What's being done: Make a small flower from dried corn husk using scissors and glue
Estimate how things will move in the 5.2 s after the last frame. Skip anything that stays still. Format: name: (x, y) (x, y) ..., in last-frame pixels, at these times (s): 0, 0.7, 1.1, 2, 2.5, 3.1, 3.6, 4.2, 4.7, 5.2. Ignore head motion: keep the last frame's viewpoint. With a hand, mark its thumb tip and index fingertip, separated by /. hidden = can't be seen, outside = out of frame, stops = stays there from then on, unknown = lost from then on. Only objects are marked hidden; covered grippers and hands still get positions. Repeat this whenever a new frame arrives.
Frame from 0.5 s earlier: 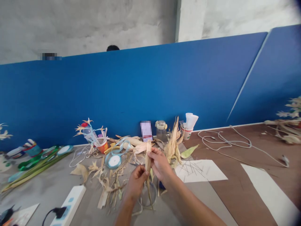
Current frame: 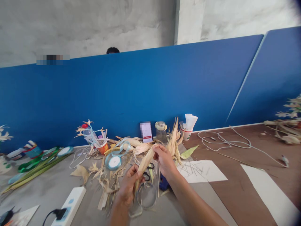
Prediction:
black-handled scissors: (147, 171) (147, 171) (144, 171) (147, 163) (151, 167) (148, 175) stops
long dried corn husk strip: (144, 165) (137, 167) (134, 167) (137, 168) (136, 169) (138, 171) stops
left hand: (142, 172)/(138, 174) (138, 166)/(138, 168) (136, 165)/(136, 166) (139, 166)/(138, 167) (139, 166)/(137, 168) (142, 168)/(140, 172) stops
right hand: (153, 147)/(155, 150) (150, 154)/(149, 152) (148, 170)/(147, 166) (152, 167)/(149, 162) (151, 172)/(148, 169) (149, 184)/(145, 181) (150, 184)/(144, 177) (149, 184)/(148, 184) (150, 185)/(150, 185) (151, 186)/(149, 186)

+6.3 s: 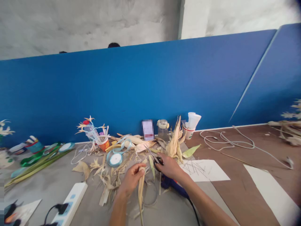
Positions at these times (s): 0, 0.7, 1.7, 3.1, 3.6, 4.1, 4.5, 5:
black-handled scissors: (157, 159) (154, 154) (148, 162) (145, 166) (146, 161) (145, 161) (151, 160) (156, 155)
small cut piece of corn husk: (142, 164) (141, 165) (139, 160) (136, 158) (137, 155) (139, 153) (140, 153) (146, 158)
left hand: (146, 169)/(146, 166) (139, 167)/(141, 168) (140, 163)/(142, 163) (138, 158)/(137, 158) unknown
right hand: (156, 164)/(155, 155) (152, 157)/(151, 148) (142, 164)/(145, 156) (144, 171)/(141, 165) (146, 165)/(143, 162) (145, 166)/(140, 163) (147, 162)/(144, 157) (150, 158)/(151, 150)

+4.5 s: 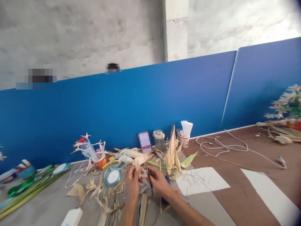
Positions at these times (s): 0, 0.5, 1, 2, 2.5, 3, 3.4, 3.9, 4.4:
black-handled scissors: (149, 174) (154, 168) (154, 168) (149, 176) (150, 173) (150, 171) (151, 172) (149, 179) (142, 188)
small cut piece of corn husk: (138, 167) (145, 172) (142, 175) (141, 173) (141, 175) (141, 177) (144, 180) (132, 173) (131, 173)
left hand: (139, 167)/(140, 169) (147, 173)/(145, 177) (146, 172)/(144, 177) (137, 170)/(135, 172) (146, 174)/(143, 171) (146, 174)/(144, 176) (144, 171)/(143, 177) (129, 167)/(130, 172) (127, 168)/(128, 171)
right hand: (145, 176)/(142, 171) (148, 172)/(149, 163) (150, 170)/(150, 163) (146, 181)/(143, 169) unknown

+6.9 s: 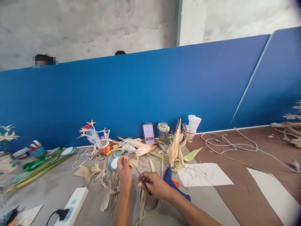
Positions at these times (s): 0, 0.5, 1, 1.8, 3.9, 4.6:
black-handled scissors: (142, 179) (142, 180) (143, 178) (143, 177) (144, 174) (152, 162)
right hand: (140, 186)/(140, 186) (140, 189)/(141, 188) (141, 185)/(143, 186) (141, 185)/(142, 184) (142, 179)/(143, 182) (153, 167)/(155, 157)

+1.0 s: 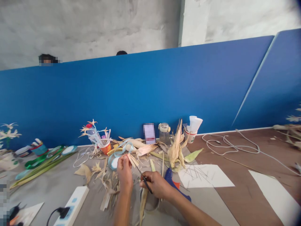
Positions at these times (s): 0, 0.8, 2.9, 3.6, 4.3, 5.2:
black-handled scissors: (143, 178) (143, 177) (144, 174) (153, 162) hidden (152, 169)
small cut piece of corn husk: (133, 160) (135, 161) hidden (137, 160) (142, 161) (146, 159)
right hand: (141, 185)/(143, 186) (141, 185)/(142, 183) (142, 179)/(143, 182) (154, 167)/(156, 157) (145, 162)/(139, 161) (149, 158)/(148, 161)

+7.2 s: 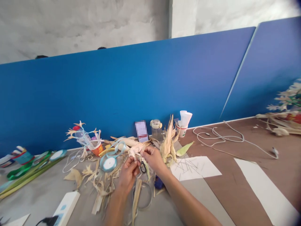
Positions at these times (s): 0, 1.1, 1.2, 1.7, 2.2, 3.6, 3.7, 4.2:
black-handled scissors: (142, 166) (142, 166) (142, 166) (142, 166) (142, 166) (144, 163) (144, 160) (164, 165)
small cut piece of corn husk: (137, 153) (136, 155) (136, 155) (136, 155) (137, 155) (130, 156) (129, 156) (130, 164)
left hand: (139, 160)/(137, 161) (140, 163)/(139, 162) (140, 163)/(139, 163) (141, 163)/(140, 163) (140, 162)/(139, 163) (131, 160)/(131, 161) (131, 160)/(130, 161) (130, 163)/(130, 164)
right hand: (142, 152)/(143, 155) (139, 157)/(140, 158) (139, 157)/(141, 158) (139, 156)/(140, 158) (143, 152)/(143, 150) (145, 167)/(145, 154) (145, 163)/(145, 153) (161, 168)/(155, 166)

